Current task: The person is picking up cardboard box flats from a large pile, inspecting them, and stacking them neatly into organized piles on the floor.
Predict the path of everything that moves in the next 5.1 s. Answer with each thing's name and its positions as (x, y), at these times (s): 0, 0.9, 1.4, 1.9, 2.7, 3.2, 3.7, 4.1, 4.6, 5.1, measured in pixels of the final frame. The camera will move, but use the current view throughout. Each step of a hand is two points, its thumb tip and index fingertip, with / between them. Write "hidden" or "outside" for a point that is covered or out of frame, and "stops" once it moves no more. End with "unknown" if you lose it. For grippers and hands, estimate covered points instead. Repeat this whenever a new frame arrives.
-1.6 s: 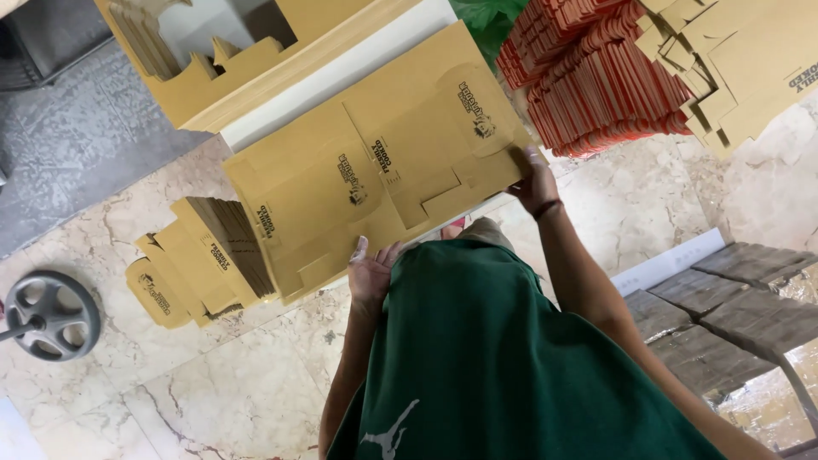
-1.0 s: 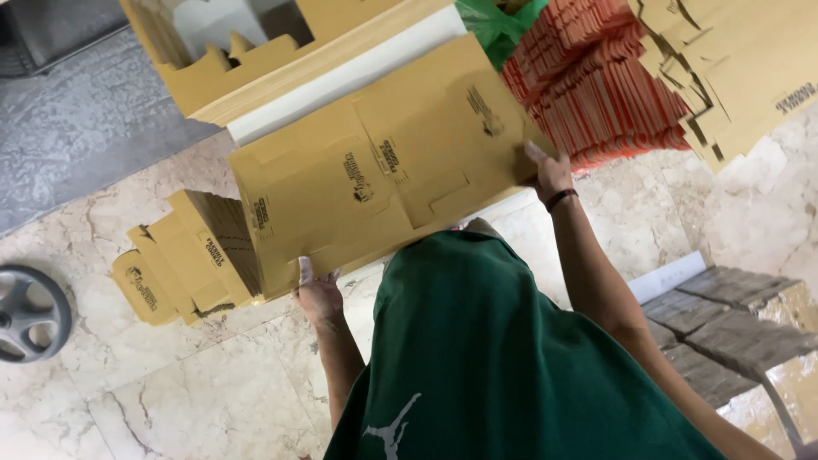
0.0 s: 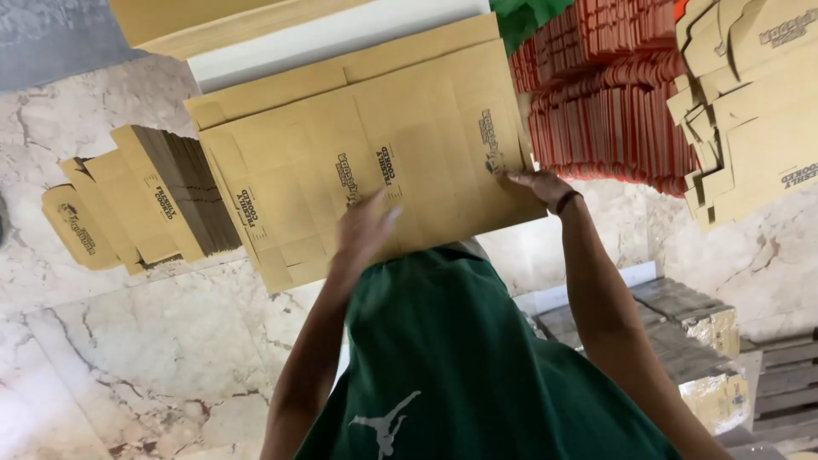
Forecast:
large die-cut cardboard sheets: (373, 164) (376, 158) (378, 159) (379, 158) (390, 173) (408, 177) (413, 174) (414, 170) (413, 166) (410, 164)
left hand: (395, 215)/(384, 194) (457, 157)/(473, 117) (464, 152)/(486, 126) (462, 150)/(469, 124) (399, 196)/(442, 166) (407, 187)/(460, 172) (422, 209)/(469, 195) (434, 194)/(482, 171) (476, 196)/(500, 138) (467, 184)/(503, 138)
right hand: (508, 175)/(510, 176) (510, 134)/(512, 151) (473, 76)/(491, 104) (561, 157)/(570, 161) (416, 238)/(407, 239) (423, 241)/(413, 251) (446, 239)/(444, 260) (466, 213)/(466, 241) (475, 204)/(475, 231) (473, 209)/(468, 232)

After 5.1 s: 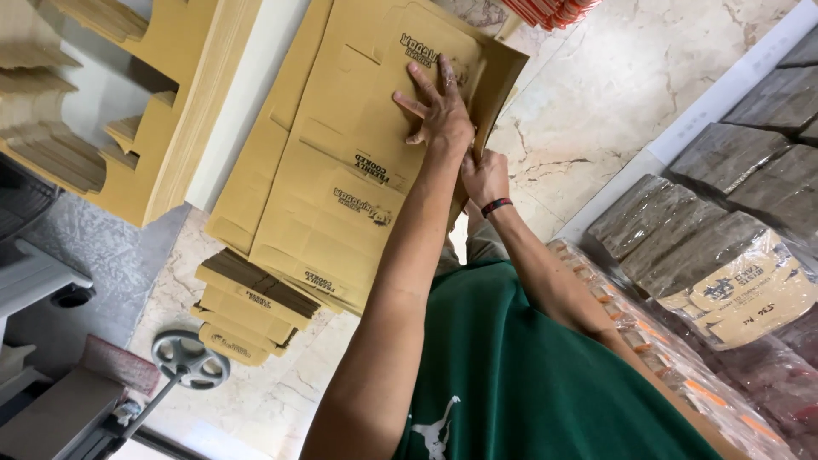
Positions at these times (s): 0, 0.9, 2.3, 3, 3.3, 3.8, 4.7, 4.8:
large die-cut cardboard sheets: (373, 156) (379, 156) (374, 187) (364, 196) (362, 202) (363, 195) (371, 187) (372, 182)
left hand: (438, 133)/(440, 58) (431, 129)/(442, 60) (278, 232)/(271, 209) (367, 289)/(382, 259) (373, 280)/(390, 249) (366, 272)/(394, 235) (372, 251)/(397, 203) (375, 247)/(397, 201)
right hand: (466, 147)/(477, 173) (472, 144)/(485, 171) (405, 307)/(405, 306) (397, 309)/(399, 316) (386, 319)/(391, 323) (409, 280)/(405, 278) (409, 257)/(402, 261) (409, 256)/(403, 259)

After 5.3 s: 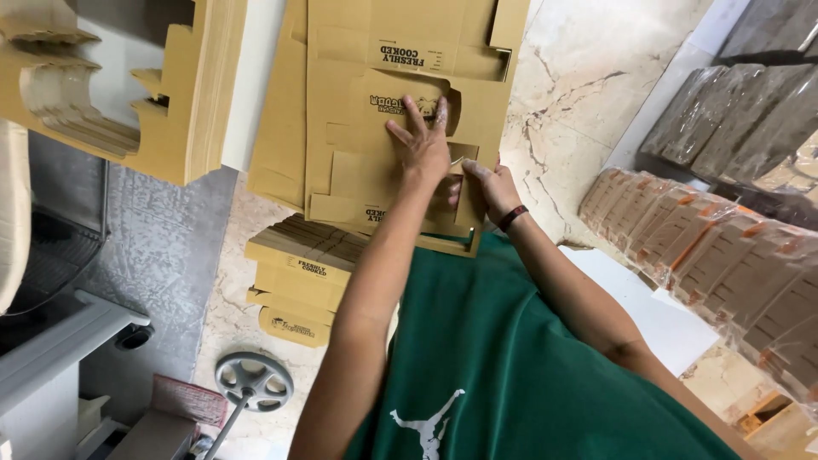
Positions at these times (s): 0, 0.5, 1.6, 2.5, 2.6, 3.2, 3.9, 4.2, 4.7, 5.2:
large die-cut cardboard sheets: (406, 77) (407, 72) (412, 72) (472, 108) (482, 91) (495, 51) outside outside (447, 25) (414, 20)
left hand: (437, 158)/(441, 106) (427, 129)/(406, 99) (349, 172)/(344, 161) (515, 219)/(516, 208) (495, 194)/(500, 181) (495, 178)/(489, 186) (485, 131)/(472, 131) (482, 127)/(460, 129) (471, 173)/(459, 168) (436, 163)/(422, 160)
right hand: (449, 159)/(455, 169) (489, 113)/(487, 112) (483, 203)/(490, 189) (632, 94)/(640, 69) (656, 66)/(662, 35) outside outside outside outside outside

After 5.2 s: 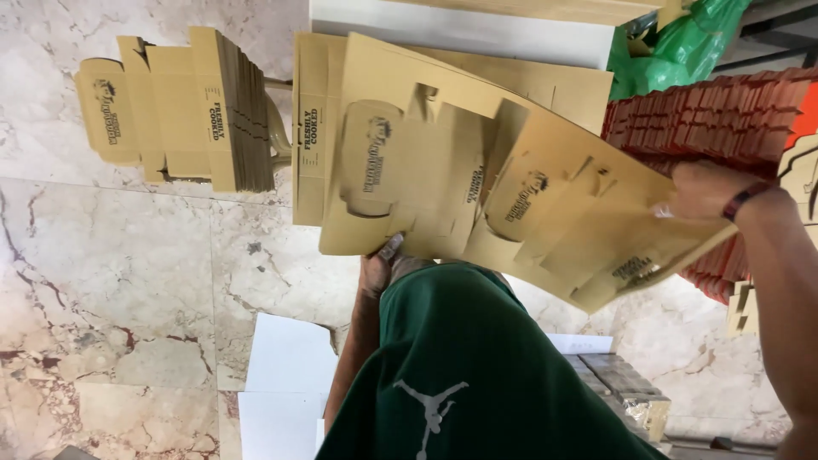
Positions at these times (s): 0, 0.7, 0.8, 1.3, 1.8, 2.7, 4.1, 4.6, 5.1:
large die-cut cardboard sheets: (498, 179) (436, 167) (436, 157) (449, 160) (446, 161) (450, 160) (436, 175) (449, 176) (429, 176)
left hand: (400, 237)/(396, 221) (356, 249)/(355, 244) (378, 255)/(375, 251) (559, 212)/(558, 174) (549, 214)/(567, 163) (556, 224)/(564, 173) (482, 213)/(522, 210) (502, 198)/(529, 205) (474, 203)/(515, 211)
right hand: (653, 210)/(687, 218) (604, 187)/(615, 192) (589, 231)/(591, 232) (589, 224)/(580, 237) (589, 231)/(600, 247) (568, 266)/(572, 274) (509, 231)/(502, 239) (507, 238)/(512, 234) (556, 252)/(543, 257)

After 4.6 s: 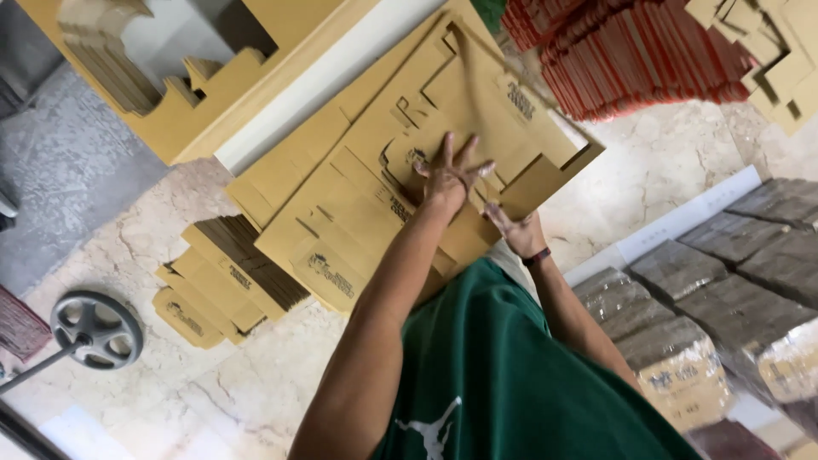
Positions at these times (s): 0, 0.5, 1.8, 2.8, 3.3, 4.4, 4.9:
large die-cut cardboard sheets: (415, 179) (406, 189) (386, 191) (414, 170) (456, 154) stops
printed cardboard box flat: hidden hidden (466, 127) (639, 138) (240, 290) (224, 285) (220, 297)
left hand: (461, 168)/(488, 154) (445, 188)/(485, 166) (565, 206)/(544, 196) (544, 204)/(520, 158) (215, 368)/(200, 362) (216, 329)/(209, 320) (240, 346)/(244, 333)
right hand: (483, 203)/(488, 194) (550, 171)/(543, 183) (538, 126)/(551, 119) (690, 226)/(755, 216) (303, 317)/(310, 301) (243, 315)/(259, 290) (142, 280)/(150, 257)

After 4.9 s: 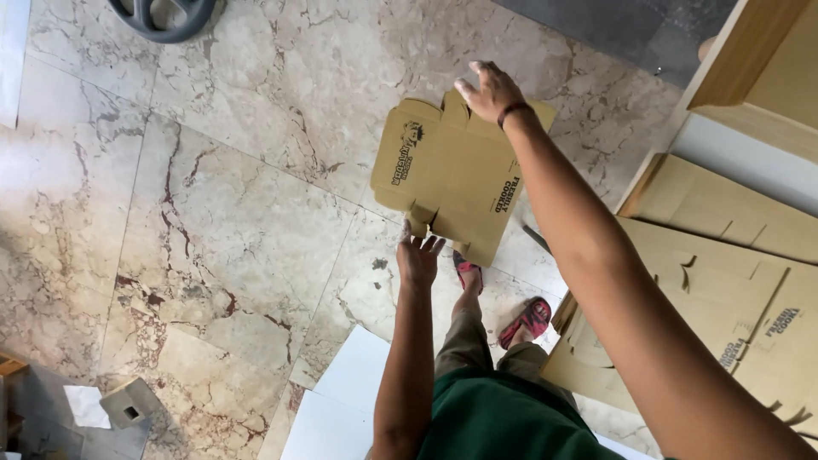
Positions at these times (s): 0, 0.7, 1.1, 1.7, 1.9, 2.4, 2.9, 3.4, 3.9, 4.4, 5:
large die-cut cardboard sheets: (729, 326) (729, 326) (729, 326) (691, 280) (694, 279) (675, 291) (682, 283) (665, 276) (661, 282) (656, 287) (650, 288)
left hand: (411, 230)/(412, 216) (423, 275)/(419, 265) (510, 331)/(513, 302) (557, 367)/(548, 344) (560, 372)/(545, 340) (594, 405)/(586, 377) (569, 374)/(544, 345) (659, 360)/(690, 310) (689, 399)/(707, 339) (671, 375)/(706, 323) (660, 368)/(715, 355)
right hand: (456, 80)/(471, 66) (556, 110)/(561, 79) unknown

